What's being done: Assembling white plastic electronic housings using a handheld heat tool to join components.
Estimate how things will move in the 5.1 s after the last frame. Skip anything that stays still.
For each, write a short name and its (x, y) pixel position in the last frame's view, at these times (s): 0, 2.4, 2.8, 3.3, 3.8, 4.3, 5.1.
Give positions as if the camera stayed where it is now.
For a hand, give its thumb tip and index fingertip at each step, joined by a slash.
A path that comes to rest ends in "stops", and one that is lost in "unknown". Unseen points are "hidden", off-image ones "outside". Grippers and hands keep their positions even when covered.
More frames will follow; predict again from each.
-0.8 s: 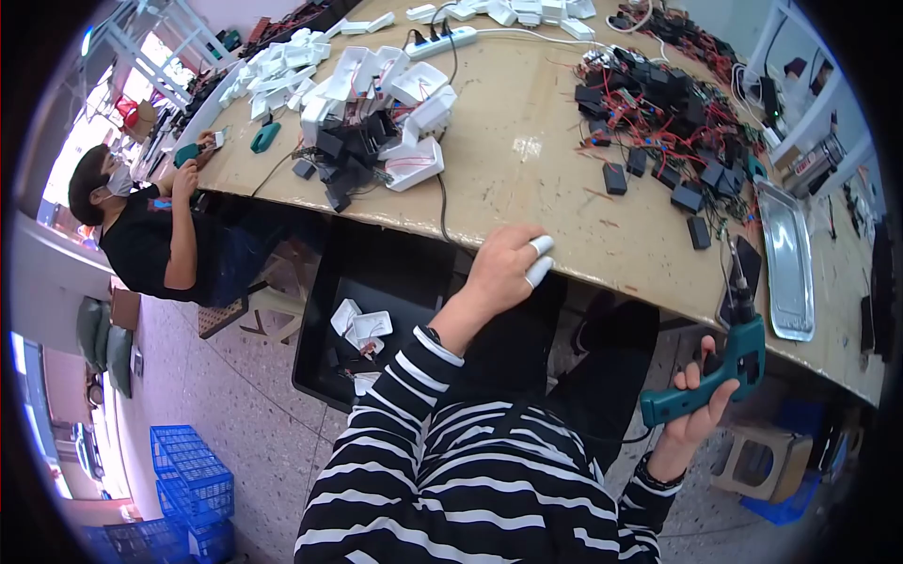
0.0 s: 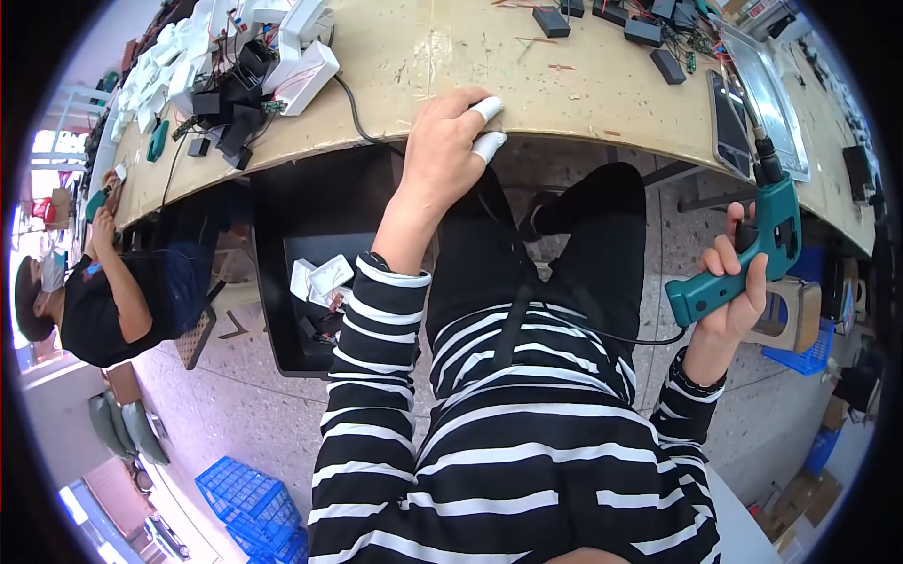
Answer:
teal soldering gun: (765, 240) hidden hidden outside outside outside outside
white housing with wired black battery: hidden (166, 86) (166, 86) (166, 86) (166, 86) (189, 91) (193, 78)
left hand: (496, 133)/(495, 107) (553, 134)/(534, 98) (556, 138)/(544, 108) (452, 61)/(464, 53) (178, 109)/(165, 99) (189, 117)/(182, 99) (203, 96)/(181, 84)

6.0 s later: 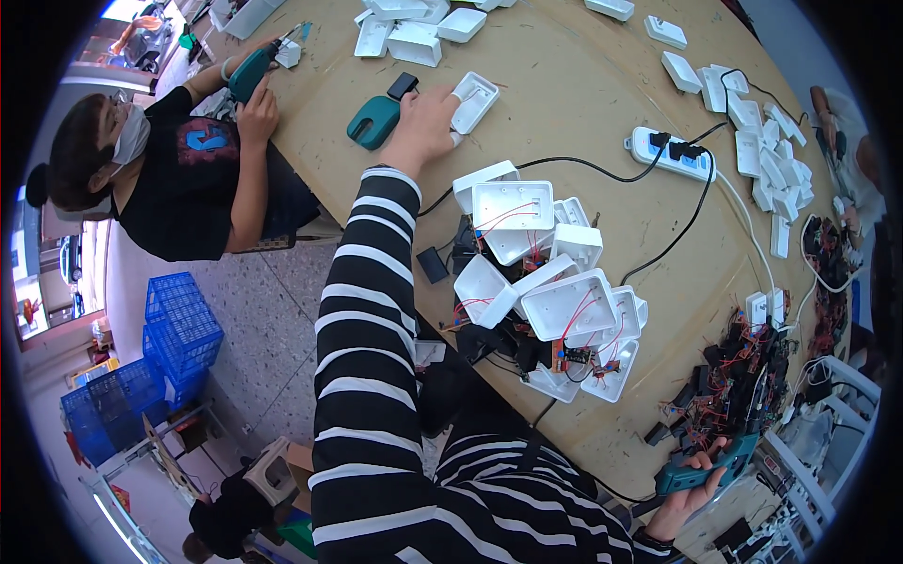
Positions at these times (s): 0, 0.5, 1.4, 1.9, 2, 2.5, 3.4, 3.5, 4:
teal soldering gun: (724, 462) (725, 457) (721, 448) (712, 446) (705, 448) (680, 484) (654, 479) (660, 475) (658, 472)
white housing with wired black battery: (471, 102) (478, 98) (395, 138) (452, 472) (541, 505) (647, 443) (370, 132) (376, 122) (388, 76)
left hand: (457, 134)/(458, 101) (473, 134)/(464, 122) (406, 192)/(390, 171) (405, 493)/(414, 434) (462, 530)/(489, 468) (609, 442)/(627, 435) (384, 199)/(378, 161) (372, 172)/(354, 138) (384, 239)/(373, 225)
right hand: (721, 468)/(728, 440) (721, 462)/(728, 434) (719, 455)/(725, 425) (707, 458)/(714, 421) (699, 459)/(709, 421) (669, 496)/(692, 458) (649, 489)/(665, 460) stops

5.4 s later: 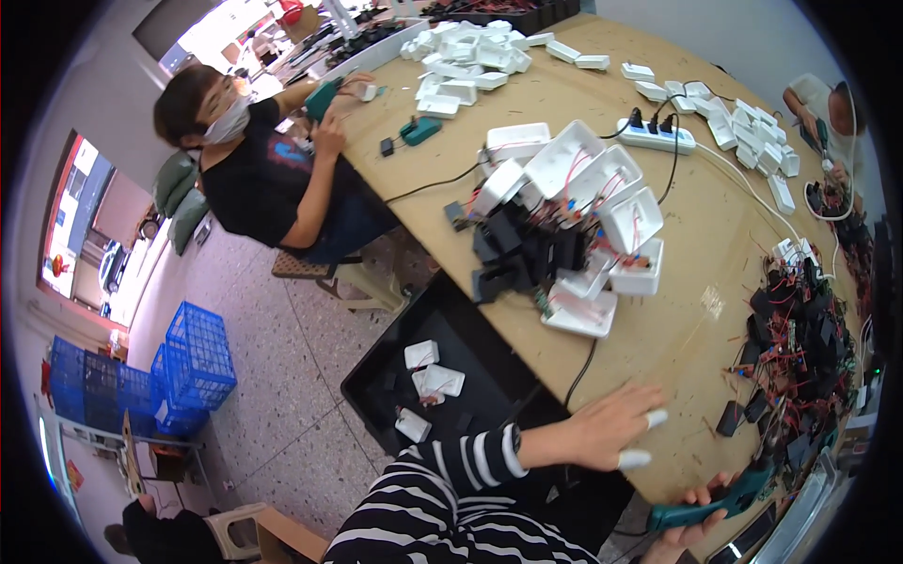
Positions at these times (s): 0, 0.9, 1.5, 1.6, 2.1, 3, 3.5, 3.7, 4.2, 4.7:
teal soldering gun: (736, 495) hidden hidden hidden (850, 401) (821, 454) (809, 484) (808, 477) (812, 476) (818, 457)
bunch of white plastic housings: hidden (492, 47) (500, 76) (516, 77) (539, 93) (613, 148) (595, 122) (590, 73) (732, 289) (723, 292)
bunch of white plastic housings: hidden hidden hidden hidden (490, 90) (522, 117) stops
left hand: (642, 456)/(662, 413) (466, 39)/(437, 23) (464, 63)/(444, 56) (476, 63)/(467, 55) (505, 73)/(504, 63) (601, 144)/(591, 121) (592, 129)/(587, 118) (597, 82)/(594, 80) (716, 218)/(716, 197) (472, 140)/(505, 119)
right hand: (718, 514)/(735, 472) (840, 425)/(832, 407) (850, 410)/(837, 402) (852, 409)/(839, 403) (849, 404)/(833, 396) (827, 453)/(818, 438) (809, 484)/(805, 461) (807, 479)/(801, 456) (809, 486)/(808, 458) (816, 464)/(810, 439)

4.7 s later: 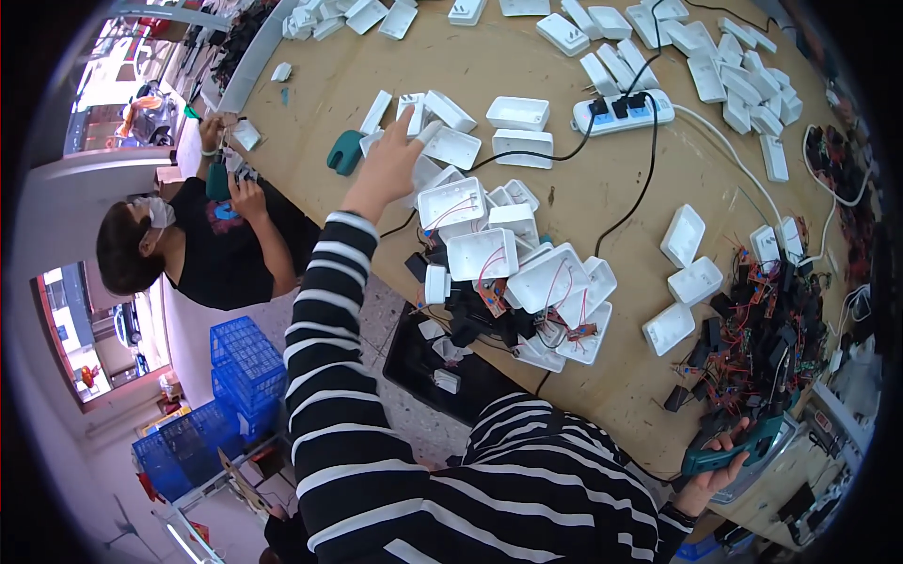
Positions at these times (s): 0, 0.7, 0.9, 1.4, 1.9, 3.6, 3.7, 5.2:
teal soldering gun: (749, 444) (747, 440) (747, 442) (746, 447) (742, 461) (749, 451) (749, 451) (726, 443)
bunch of white plastic housings: (446, 144) (465, 142) (469, 132) (542, 104) (666, 281) (666, 281) (666, 281) hidden
white plastic housing with plug pins: (411, 111) (411, 111) (411, 111) (411, 111) (411, 111) (433, 106) (436, 105) hidden
left hand: (402, 164)/(428, 125) (442, 138)/(458, 120) (431, 132)/(446, 110) (507, 104)/(525, 85) (603, 159)/(612, 138) (428, 130)/(404, 101) (427, 129)/(404, 101) (664, 344)/(677, 314)
right hand: (743, 454)/(751, 421) (743, 449)/(748, 419) (742, 448)/(745, 419) (738, 457)/(747, 426) (735, 468)/(743, 437) (742, 461)/(750, 432) (743, 460)/(750, 431) (713, 466)/(728, 423)

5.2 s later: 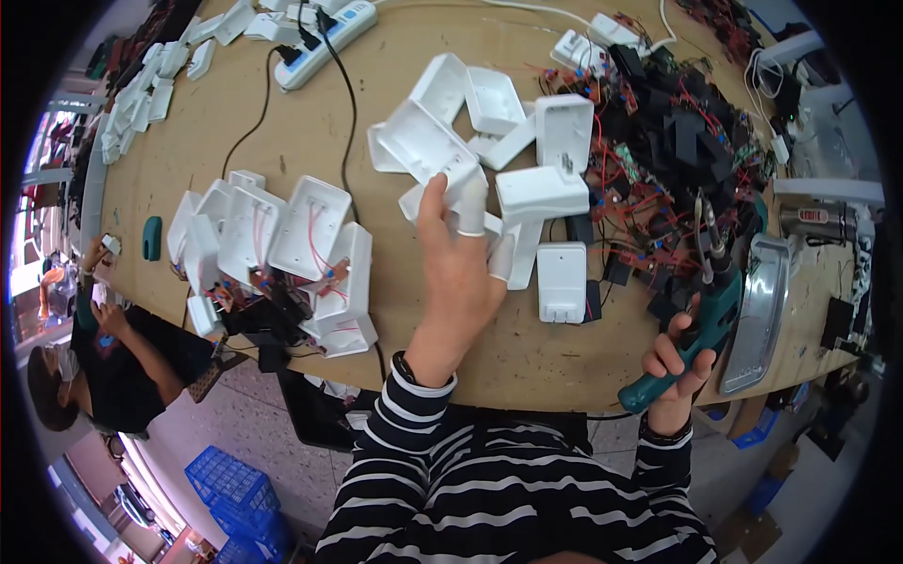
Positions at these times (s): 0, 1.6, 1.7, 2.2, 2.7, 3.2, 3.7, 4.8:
teal soldering gun: (710, 317) (678, 460) (677, 452) (683, 442) (690, 429) (694, 423) (682, 408) (658, 397)
white plastic housing with plug pins: (562, 282) (562, 282) (562, 282) (555, 259) hidden hidden hidden hidden
circuit board with red wires and black battery: hidden (598, 327) (598, 327) (598, 327) (603, 325) (614, 345) (491, 405) (495, 394)
left hand: (506, 238)/(472, 180) (544, 378)/(550, 369) (495, 364)/(501, 353) (549, 291)/(552, 274) (592, 261)/(588, 231) (601, 243)/(606, 217) (528, 358)/(541, 346) (564, 396)/(571, 389)
right hand: (708, 359)/(693, 290) (664, 479)/(684, 436) (663, 470)/(681, 427) (667, 463)/(683, 418) (675, 452)/(689, 407) (678, 447)/(691, 401) (672, 434)/(676, 382) (651, 413)/(655, 360)

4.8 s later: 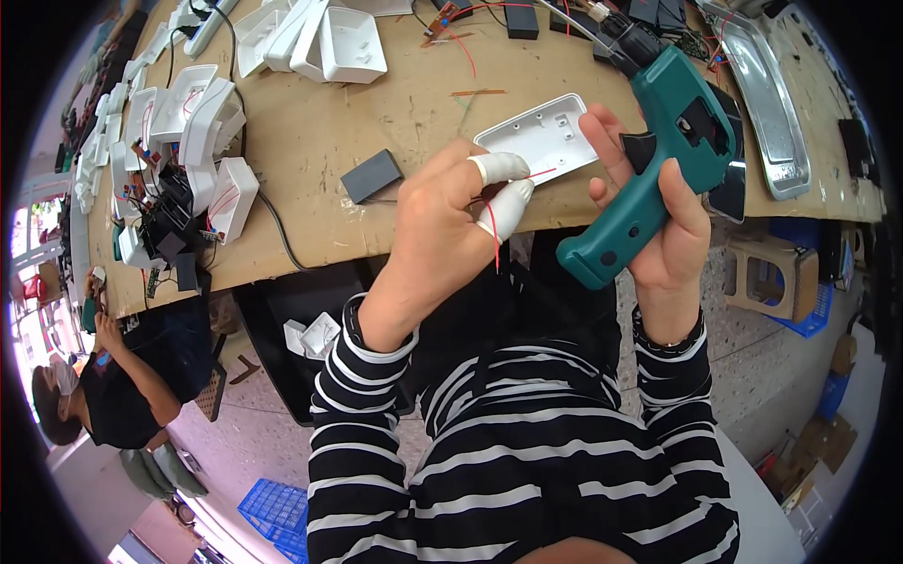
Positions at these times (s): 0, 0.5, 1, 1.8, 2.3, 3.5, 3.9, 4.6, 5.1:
teal soldering gun: (670, 141) (664, 175) (715, 211) (675, 334) (668, 317) (671, 291) (674, 291) (677, 294) (677, 298)
white plastic housing: (539, 141) (552, 155) (555, 150) (561, 142) (564, 139) hidden (567, 140) stops
circuit board with red wires and black battery: (372, 176) (392, 183) (410, 190) (420, 196) (417, 196) hidden (413, 196) stops
left hand: (520, 190)/(522, 170) (538, 211)/(543, 200) (543, 190)/(524, 199) (545, 164)/(539, 158) (548, 164)/(542, 160) unknown
right hand: (671, 158)/(635, 101) (664, 190)/(633, 148) (708, 244)/(684, 183) (632, 362)/(655, 304) (622, 346)/(655, 284) (623, 327)/(652, 272) (625, 330)/(653, 277) (628, 333)/(665, 269) (626, 335)/(655, 277)

